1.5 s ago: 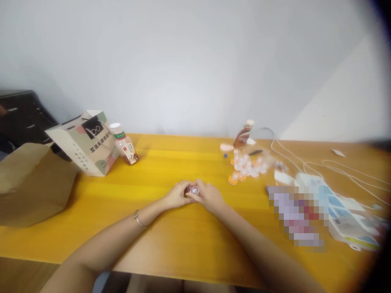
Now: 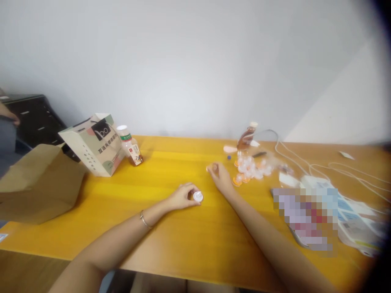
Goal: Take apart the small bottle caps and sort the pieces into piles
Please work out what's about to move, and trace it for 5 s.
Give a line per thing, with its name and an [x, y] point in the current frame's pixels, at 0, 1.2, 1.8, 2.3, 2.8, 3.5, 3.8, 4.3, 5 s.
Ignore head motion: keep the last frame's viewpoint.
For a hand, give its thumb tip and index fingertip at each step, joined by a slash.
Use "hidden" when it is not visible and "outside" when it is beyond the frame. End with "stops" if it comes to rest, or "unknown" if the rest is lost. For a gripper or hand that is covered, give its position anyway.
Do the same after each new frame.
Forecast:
clear plastic cap: [210, 168] [212, 160] stops
small white printed piece: hidden hidden [200, 197] [207, 187] [205, 190] [199, 184] [199, 189] [200, 193] [203, 189]
left hand: [200, 204]/[199, 194] [201, 205]/[202, 189] [201, 203]/[203, 192] [198, 209]/[199, 192] [200, 193]/[201, 185] [199, 187]/[201, 182] [199, 191]/[201, 187] [201, 195]/[202, 193] [199, 191]/[201, 186]
right hand: [210, 168]/[212, 164] [199, 199]/[198, 196] [203, 194]/[200, 195] [204, 189]/[206, 189] [204, 190]/[202, 195] [202, 181]/[199, 182] [200, 186]/[196, 186] [201, 191]/[196, 194] [203, 185]/[201, 186]

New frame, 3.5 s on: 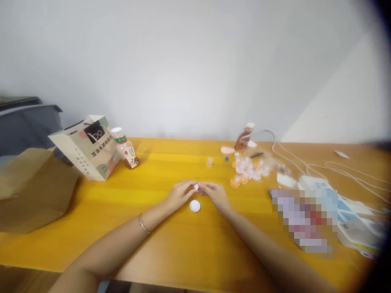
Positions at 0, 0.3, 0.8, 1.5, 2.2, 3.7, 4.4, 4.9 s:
small white printed piece: [197, 187] [196, 192] [197, 196] [200, 192] [200, 187] stops
small white printed piece: hidden hidden hidden [197, 191] [191, 185] [198, 193] stops
small white printed piece: hidden hidden hidden [196, 190] [191, 184] [197, 192] stops
left hand: [197, 190]/[199, 184] [196, 194]/[199, 190] [198, 199]/[200, 196] [196, 194]/[198, 189] [192, 188]/[193, 182] [197, 192]/[199, 193] [198, 196]/[201, 187] [197, 195]/[201, 189]
right hand: [200, 184]/[196, 185] [197, 189]/[194, 189] [198, 194]/[194, 198] [200, 188]/[199, 189] [202, 183]/[199, 183] [200, 189]/[199, 191] stops

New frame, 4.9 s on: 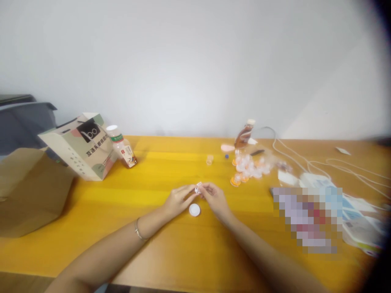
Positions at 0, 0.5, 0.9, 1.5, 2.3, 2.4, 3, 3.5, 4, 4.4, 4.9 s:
white plastic disc: [194, 210] [194, 210] [194, 210] [194, 210] [194, 210] [194, 210] [196, 208] [205, 173] [201, 172] stops
small white printed piece: [197, 189] [191, 186] [192, 186] [219, 180] [219, 182] stops
left hand: [197, 195]/[201, 188] [191, 189]/[193, 183] [193, 191]/[195, 184] [193, 193]/[196, 184] [194, 221]/[196, 200] [194, 221]/[196, 202] [194, 216]/[196, 204] [194, 217]/[197, 206] [194, 217]/[198, 205] [195, 217]/[197, 203] [196, 212]/[195, 213]
right hand: [199, 187]/[199, 189] [203, 187]/[202, 187] [202, 183]/[203, 183] [217, 178]/[216, 178] [220, 181]/[220, 180] [220, 181]/[220, 180] [198, 213]/[199, 210] [205, 176]/[208, 177] [201, 173]/[206, 172] [199, 217]/[199, 202] [197, 216]/[198, 212]

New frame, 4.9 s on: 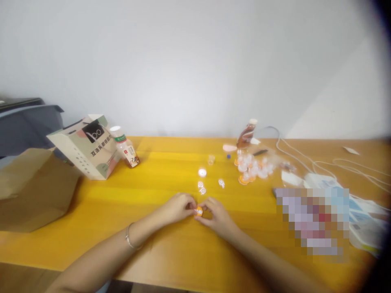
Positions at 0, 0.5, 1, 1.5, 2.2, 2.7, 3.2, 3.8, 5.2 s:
tiny white plastic bit: [197, 212] hidden hidden hidden [175, 198] stops
left hand: [197, 211]/[196, 212] [196, 211]/[194, 211] [175, 186]/[174, 187] [178, 184]/[180, 183] [201, 214]/[203, 213] [204, 216]/[201, 213] [174, 182]/[174, 182] [177, 204]/[185, 195] [197, 211]/[196, 210]

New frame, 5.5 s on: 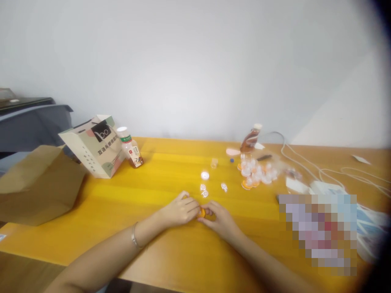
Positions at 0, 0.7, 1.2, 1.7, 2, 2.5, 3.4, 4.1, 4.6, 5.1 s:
orange plastic disc: [202, 213] [201, 211] [201, 203] [191, 172] stops
small white round insert: hidden hidden [200, 212] [200, 212] [200, 212] [200, 212] [201, 210] [183, 190] [172, 178] [172, 178]
orange cap base: hidden hidden hidden hidden hidden [252, 182] [229, 214] [211, 215] [209, 216] [202, 218]
clear plastic cap: hidden hidden hidden hidden hidden [253, 179] [231, 211] [213, 213] [212, 213] [206, 216]
left hand: [196, 209]/[197, 209] [168, 191]/[171, 191] [191, 201]/[194, 202] [189, 173]/[188, 175] [188, 173]/[187, 175] [190, 200]/[195, 199] [197, 214]/[200, 209] [174, 177]/[174, 178] [197, 216]/[196, 203] [203, 225]/[203, 219]
right hand: [201, 217]/[201, 212] [202, 215]/[201, 210] [206, 204]/[203, 196] [213, 182]/[205, 174] [214, 182]/[206, 174] [248, 181]/[250, 176] [230, 212]/[230, 211] [211, 216]/[213, 214] [207, 216]/[211, 214] [206, 221]/[204, 218]

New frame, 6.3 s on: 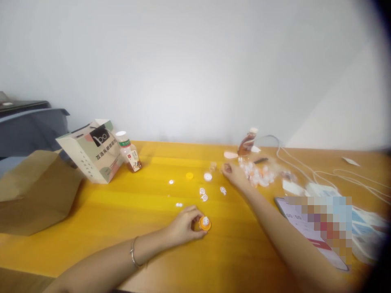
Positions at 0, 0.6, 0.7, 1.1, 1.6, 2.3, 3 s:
small white printed piece: [206, 221] [206, 221] [206, 221] [211, 219] [215, 199] [206, 196] [201, 188]
left hand: [204, 232]/[205, 223] [205, 231]/[205, 222] [205, 231]/[206, 222] [205, 231]/[207, 223] [207, 228]/[208, 208] [207, 199]/[208, 193] [199, 190]/[203, 187]
right hand: [224, 169]/[224, 166] [219, 182]/[219, 180] [212, 207]/[211, 201] [211, 220]/[206, 220] [214, 200]/[213, 192] [207, 197]/[209, 198] [201, 185]/[199, 188]

